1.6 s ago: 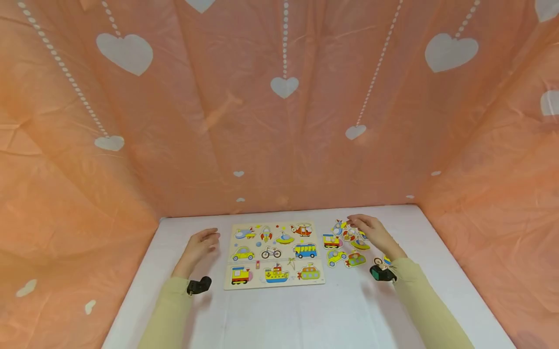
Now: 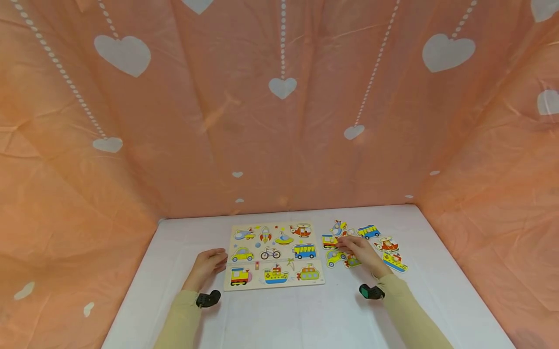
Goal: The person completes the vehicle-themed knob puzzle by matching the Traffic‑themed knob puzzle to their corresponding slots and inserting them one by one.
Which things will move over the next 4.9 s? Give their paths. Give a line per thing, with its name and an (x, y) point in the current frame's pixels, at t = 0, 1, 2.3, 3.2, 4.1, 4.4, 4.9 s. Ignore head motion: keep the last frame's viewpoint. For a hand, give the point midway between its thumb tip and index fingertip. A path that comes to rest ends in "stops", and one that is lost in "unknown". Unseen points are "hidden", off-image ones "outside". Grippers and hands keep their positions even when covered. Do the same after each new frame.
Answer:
yellow car puzzle piece: (336, 257) (336, 257) (334, 259) (332, 258) (316, 252) (303, 248) (289, 250)
right hand: (337, 240) (330, 253) (330, 256) (329, 256) (314, 248) (303, 244) (287, 246)

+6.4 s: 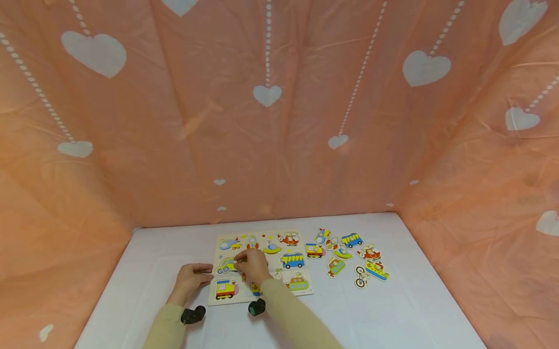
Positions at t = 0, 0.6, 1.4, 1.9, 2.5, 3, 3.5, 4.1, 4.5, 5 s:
right hand: (230, 263) (224, 263) (229, 262) (253, 251) (287, 243) (313, 246) (330, 248) (336, 257) (335, 261) (333, 265)

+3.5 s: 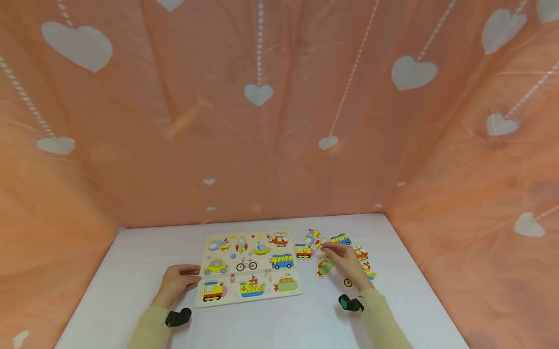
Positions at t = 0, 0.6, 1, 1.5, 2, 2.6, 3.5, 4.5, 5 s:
right hand: (319, 249) (326, 257) (325, 262) (323, 265) (321, 265) (320, 264) (320, 264) (319, 266) (318, 269)

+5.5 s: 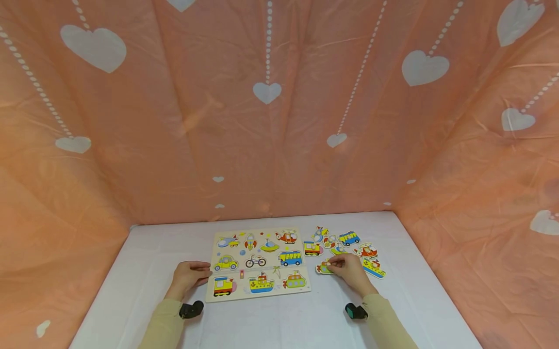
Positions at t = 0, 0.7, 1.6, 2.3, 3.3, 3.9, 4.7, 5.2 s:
green submarine puzzle piece: (325, 268) (321, 265) (306, 267) (298, 275) (294, 282) stops
right hand: (324, 266) (319, 263) (304, 265) (296, 273) (290, 280) (289, 280) (290, 280) (296, 275)

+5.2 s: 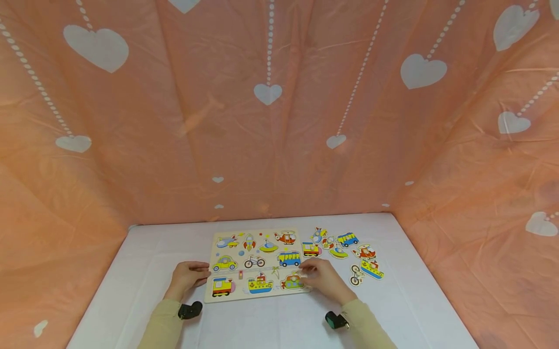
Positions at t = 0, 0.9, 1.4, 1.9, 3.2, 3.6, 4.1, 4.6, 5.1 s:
right hand: (295, 275) (313, 253) (315, 248) (312, 247) (308, 249) (308, 250) (308, 249) (308, 248) (303, 246)

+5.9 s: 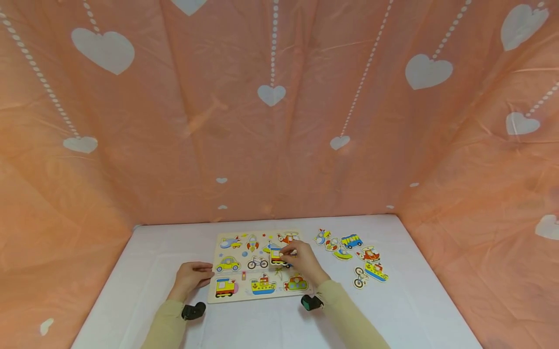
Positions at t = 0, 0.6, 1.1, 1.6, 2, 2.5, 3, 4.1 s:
yellow and red train puzzle piece: (279, 255) (255, 265) (237, 273) (225, 284) stops
right hand: (276, 256) (251, 266) (236, 273) (224, 284) (221, 286) (219, 287) (219, 288) (242, 277)

